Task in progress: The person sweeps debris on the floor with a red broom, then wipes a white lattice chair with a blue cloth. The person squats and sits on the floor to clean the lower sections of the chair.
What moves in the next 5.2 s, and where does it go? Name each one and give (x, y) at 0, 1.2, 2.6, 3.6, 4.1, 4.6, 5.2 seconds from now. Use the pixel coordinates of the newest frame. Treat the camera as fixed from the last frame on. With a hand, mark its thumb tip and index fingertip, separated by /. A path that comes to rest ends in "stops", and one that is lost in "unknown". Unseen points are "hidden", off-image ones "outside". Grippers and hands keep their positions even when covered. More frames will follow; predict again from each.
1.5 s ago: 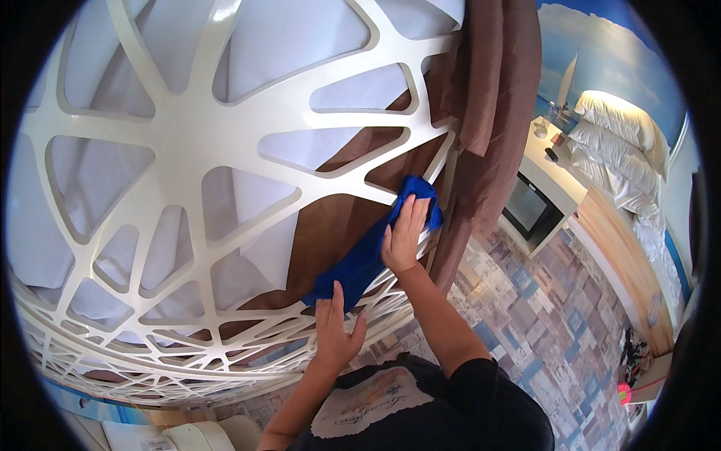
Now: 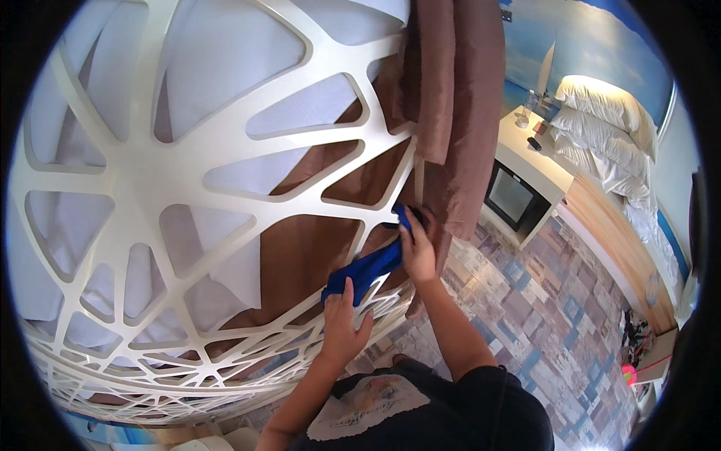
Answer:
blue cloth: (372, 266) (368, 265) (245, 235) (316, 214) (339, 216) (294, 253) (204, 311)
left hand: (370, 315)/(348, 279) (369, 294)/(348, 266) (268, 269)/(235, 241) (329, 278)/(278, 243) (361, 283)/(329, 238) (291, 312)/(239, 278) (200, 327)/(161, 310)
right hand: (402, 227)/(409, 212) (379, 261)/(389, 245) (257, 222)/(253, 201) (344, 167)/(362, 128) (385, 149)/(409, 109) (331, 225)/(345, 197) (205, 290)/(204, 260)

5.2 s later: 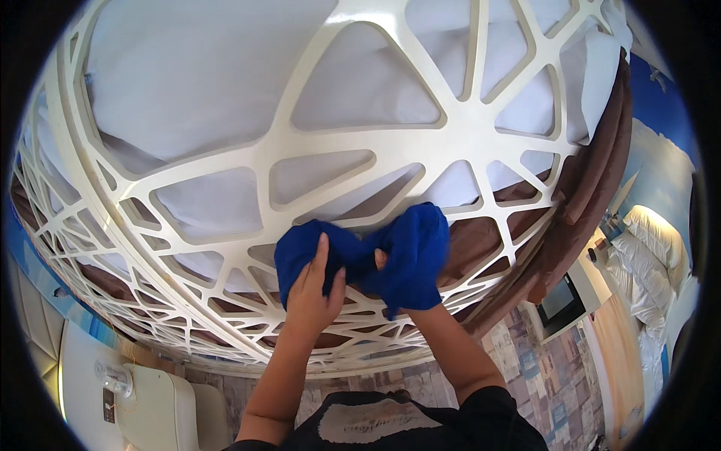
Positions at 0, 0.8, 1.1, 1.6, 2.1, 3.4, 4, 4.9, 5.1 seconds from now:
blue cloth: (370, 255) (358, 250) (320, 247) (301, 250) (309, 265) (236, 275) (234, 268) (198, 258) (201, 260)
left hand: (343, 269)/(324, 232) (317, 279)/(287, 242) (281, 265)/(247, 232) (265, 262)/(249, 232) (278, 263)/(256, 230) (220, 286)/(196, 262) (205, 284)/(168, 259) (182, 272)/(151, 245) (191, 276)/(155, 253)
right hand: (382, 237)/(401, 213) (360, 241)/(366, 220) (321, 242)/(325, 207) (294, 260)/(297, 219) (302, 276)/(309, 241) (223, 293)/(226, 251) (318, 275)/(313, 240) (183, 248)/(192, 223) (177, 258)/(178, 226)

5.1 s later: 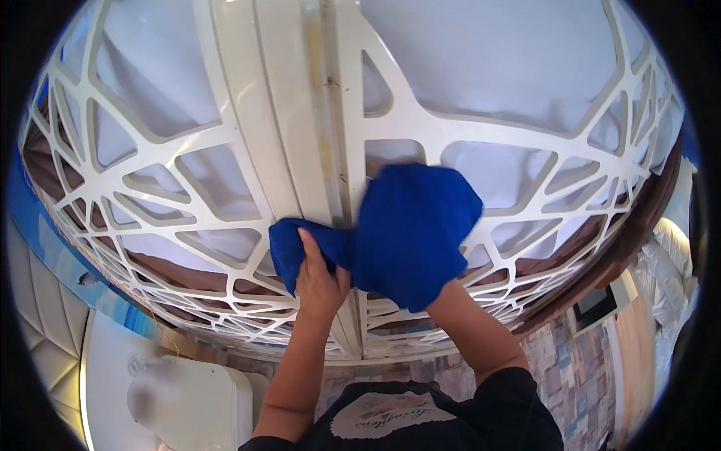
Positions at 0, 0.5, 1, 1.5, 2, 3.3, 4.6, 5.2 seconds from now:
blue cloth: (389, 238) (375, 273) (367, 257) (401, 292) (383, 292) (409, 317) (436, 306) (438, 312)
left hand: (344, 258)/(296, 228) (360, 282)/(315, 259) (377, 288)/(349, 261) (384, 312)/(372, 279) (376, 315)/(348, 280) (385, 324)/(368, 282) (413, 333)/(396, 298) (422, 331)/(417, 296)
right hand: (360, 235)/(371, 192) (352, 276)/(355, 242) (336, 261)/(348, 232) (388, 281)/(400, 260) (356, 288)/(369, 263) (404, 309)/(417, 292) (436, 285)/(449, 274) (423, 313)/(434, 296)

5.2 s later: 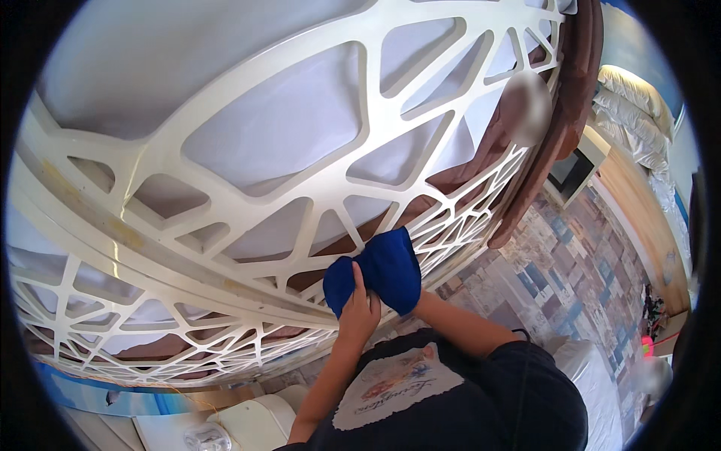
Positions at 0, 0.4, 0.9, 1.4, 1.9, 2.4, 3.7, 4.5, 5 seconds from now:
blue cloth: (381, 268) (388, 264) (398, 255) (412, 219) (425, 226) (439, 214) (475, 189) (483, 198) (485, 200)
left hand: (375, 295)/(350, 264) (384, 289)/(357, 262) (392, 284)/(360, 260) (398, 250)/(368, 221) (407, 248)/(371, 230) (432, 244)/(415, 216) (465, 222)/(460, 186) (451, 258)/(450, 220) (468, 246)/(466, 207)
right hand: (365, 277)/(368, 255) (370, 260)/(376, 240) (384, 257)/(384, 238) (390, 210)/(397, 194) (418, 215)/(422, 199) (428, 210)/(430, 192) (464, 177)/(476, 161) (490, 178)/(494, 169) (481, 199)/(486, 188)

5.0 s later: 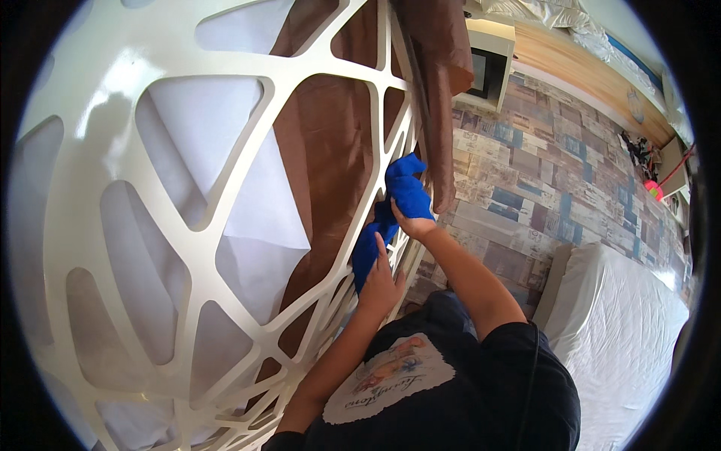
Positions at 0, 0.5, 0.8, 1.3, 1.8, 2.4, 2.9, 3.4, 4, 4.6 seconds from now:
blue cloth: (394, 205) (405, 174) (398, 208) (404, 181) (406, 178) (404, 177) (399, 188) (393, 212) (383, 241) (375, 263)
left hand: (400, 271)/(374, 234) (390, 217)/(366, 201) (385, 211)/(370, 202) (384, 216)/(370, 209) (381, 219)/(368, 213) (397, 235)/(370, 212) (400, 253)/(378, 223) (391, 264)/(368, 236) (395, 301)/(368, 280) (373, 317)/(340, 308)
right hand: (391, 203)/(391, 185) (386, 193)/(388, 170) (386, 219)/(387, 190) (392, 195)/(384, 176) (402, 190)/(392, 178) (398, 156)/(398, 138) (405, 174)/(411, 168) (392, 205)/(400, 218) (377, 260)/(370, 246) (372, 273)/(365, 255)

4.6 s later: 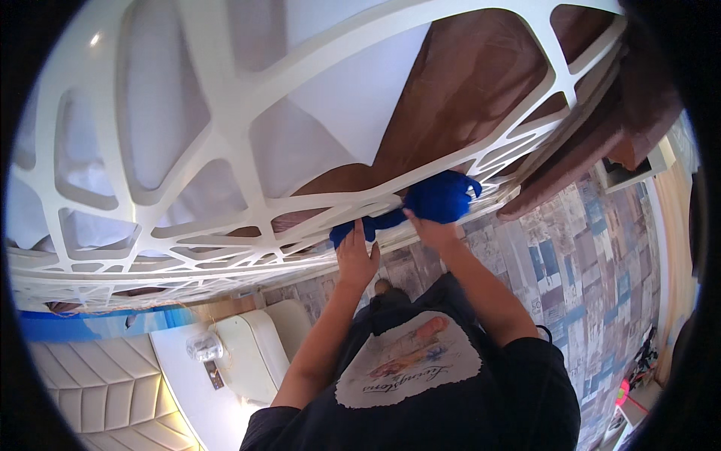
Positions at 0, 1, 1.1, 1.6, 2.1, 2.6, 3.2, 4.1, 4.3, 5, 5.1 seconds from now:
blue cloth: (417, 206) (354, 222) (354, 227) (308, 235) (307, 232) (316, 242) (301, 253) (323, 241) (334, 230) (359, 224) (366, 221)
left hand: (376, 246)/(357, 216) (336, 261)/(318, 230) (334, 270)/(314, 240) (298, 259)/(266, 240) (296, 248)/(274, 225) (302, 270)/(279, 244) (299, 270)/(270, 246) (311, 254)/(297, 226) (314, 250)/(298, 223) (330, 262)/(314, 231) (339, 258)/(329, 226)
right hand: (407, 212)/(415, 192) (346, 226)/(353, 214) (346, 236)/(348, 220) (295, 243)/(309, 232) (305, 236)/(317, 220) (316, 248)/(325, 234) (309, 262)/(310, 239) (315, 255)/(309, 241) (333, 245)/(330, 230) (364, 247)/(369, 224) (380, 233)/(380, 211)

